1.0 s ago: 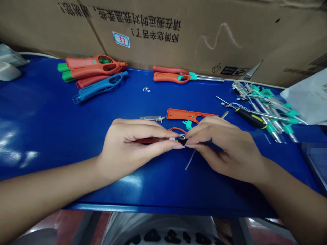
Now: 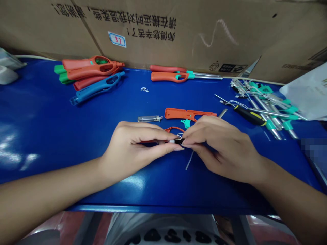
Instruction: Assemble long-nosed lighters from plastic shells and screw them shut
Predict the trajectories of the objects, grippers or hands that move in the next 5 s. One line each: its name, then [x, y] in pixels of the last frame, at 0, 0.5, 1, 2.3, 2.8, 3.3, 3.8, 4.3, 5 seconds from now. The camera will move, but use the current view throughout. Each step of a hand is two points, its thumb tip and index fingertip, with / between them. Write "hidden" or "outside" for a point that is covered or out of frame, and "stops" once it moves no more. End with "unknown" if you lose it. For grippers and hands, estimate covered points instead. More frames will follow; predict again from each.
metal lighter nozzle with white wires and black igniter: [179, 140] [181, 130] [181, 131] [180, 133] [180, 136] [181, 137] [182, 140] [185, 135] [184, 130]
left hand: [179, 150]/[179, 144] [175, 140]/[178, 137] [174, 140]/[182, 134] [174, 142]/[181, 140] [174, 145]/[181, 142] [175, 146]/[182, 142] [174, 145]/[183, 139] [173, 142]/[179, 138] [170, 138]/[179, 137]
right hand: [189, 145]/[183, 146] [193, 133]/[192, 137] [188, 139]/[183, 142] [184, 141]/[182, 143] [187, 139]/[181, 131] [186, 141]/[184, 135] [186, 142]/[185, 140] [191, 141]/[181, 130] [195, 132]/[185, 133]

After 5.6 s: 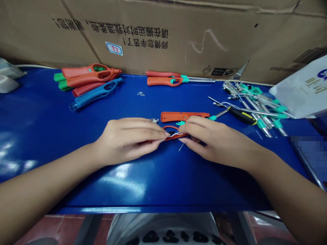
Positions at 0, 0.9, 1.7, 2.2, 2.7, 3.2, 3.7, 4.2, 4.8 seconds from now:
metal lighter nozzle with white wires and black igniter: [177, 134] [178, 134] [176, 134] [173, 132] [170, 128] [168, 126] [164, 127] [167, 132] [170, 135]
orange lighter shell half: [168, 136] [160, 139] [157, 138] [165, 138] [156, 139] [155, 138] [156, 138] [158, 138] [163, 141]
left hand: [160, 142]/[171, 144] [168, 141]/[179, 137] [167, 139]/[172, 135] [166, 139]/[169, 133] [161, 132]/[163, 128] [157, 132]/[161, 129] [155, 135]/[152, 135] [154, 137]/[154, 137] [162, 142]/[163, 138]
right hand: [185, 140]/[179, 138] [180, 135]/[180, 137] [179, 136]/[174, 134] [174, 136]/[170, 130] [169, 130]/[167, 130] [162, 132]/[162, 133] [159, 134]/[159, 134] [163, 141]/[158, 131] [166, 141]/[165, 135]

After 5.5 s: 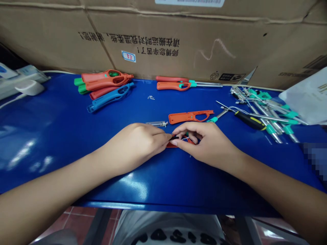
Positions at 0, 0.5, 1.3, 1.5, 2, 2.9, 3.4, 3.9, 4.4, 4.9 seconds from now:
metal lighter nozzle with white wires and black igniter: [181, 137] [184, 137] [201, 133] [200, 132] [197, 126] [194, 122] [194, 122] [193, 120] stops
left hand: [169, 143]/[169, 142] [167, 141]/[169, 139] [171, 141]/[173, 138] [173, 141]/[177, 138] [172, 136]/[176, 133] [168, 133]/[175, 130] [169, 134]/[173, 128] [170, 131]/[172, 124] [170, 130]/[173, 123] unknown
right hand: [175, 140]/[172, 137] [191, 133]/[186, 129] [213, 132]/[211, 132] [219, 136]/[216, 134] [215, 131]/[208, 134] [205, 127]/[220, 137] [208, 121]/[219, 134] [205, 125]/[209, 129] [204, 125]/[205, 126] [202, 126]/[207, 129]

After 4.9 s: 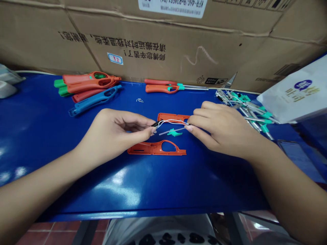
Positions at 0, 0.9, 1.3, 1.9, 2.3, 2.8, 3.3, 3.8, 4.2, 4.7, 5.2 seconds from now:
metal lighter nozzle with white wires and black igniter: [178, 122] [177, 120] [177, 119] [178, 117] [178, 119] [179, 121] [180, 123] [180, 124] [177, 138] [177, 144] [178, 150]
right hand: [188, 127]/[193, 130] [191, 129]/[191, 131] [190, 128]/[191, 131] [188, 126]/[188, 118] [190, 123]/[188, 118] [192, 122]/[190, 122] [193, 123]/[197, 128] [191, 126]/[192, 131] [190, 142]/[180, 141] [193, 147]/[178, 146] [189, 153]/[187, 155]

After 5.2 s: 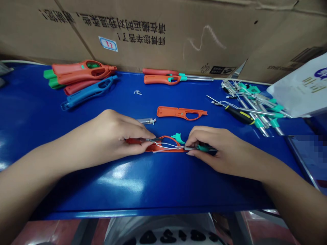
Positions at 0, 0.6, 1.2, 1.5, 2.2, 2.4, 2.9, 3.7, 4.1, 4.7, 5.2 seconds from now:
metal lighter nozzle with white wires and black igniter: [179, 147] [176, 146] [176, 145] [175, 144] [175, 144] [174, 144] [175, 144] [170, 146] [169, 144] [168, 138] [168, 136]
left hand: [152, 147]/[158, 147] [153, 147]/[154, 149] [152, 145]/[154, 150] [152, 145]/[155, 147] [152, 144]/[156, 144] [152, 145]/[156, 145] [151, 146]/[155, 144] [151, 147]/[155, 147] [152, 147]/[156, 147] [155, 142]/[158, 141] [157, 140]/[161, 141]
right hand: [191, 151]/[189, 152] [189, 151]/[185, 149] [193, 146]/[183, 147] [192, 147]/[181, 149] [195, 148]/[188, 151] [192, 149]/[186, 150] [185, 152]/[183, 147] [176, 148]/[173, 148] [175, 146]/[174, 146] [165, 139]/[158, 134] [164, 138]/[161, 134]

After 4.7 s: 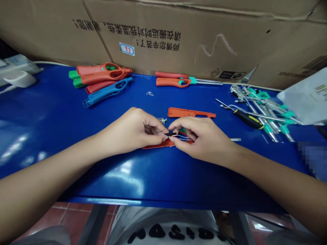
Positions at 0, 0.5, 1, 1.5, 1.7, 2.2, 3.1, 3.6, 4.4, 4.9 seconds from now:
metal lighter nozzle with white wires and black igniter: [179, 137] [180, 134] [177, 135] [175, 135] [174, 135] [174, 134] [172, 135] [173, 134] [171, 135] [174, 135]
left hand: [167, 139]/[170, 139] [170, 137]/[172, 139] [168, 135]/[172, 137] [171, 138]/[175, 139] [171, 138]/[174, 139] [168, 136]/[172, 130] [162, 143]/[165, 137] [164, 135]/[166, 138] [163, 135]/[167, 136] [163, 135]/[167, 136]

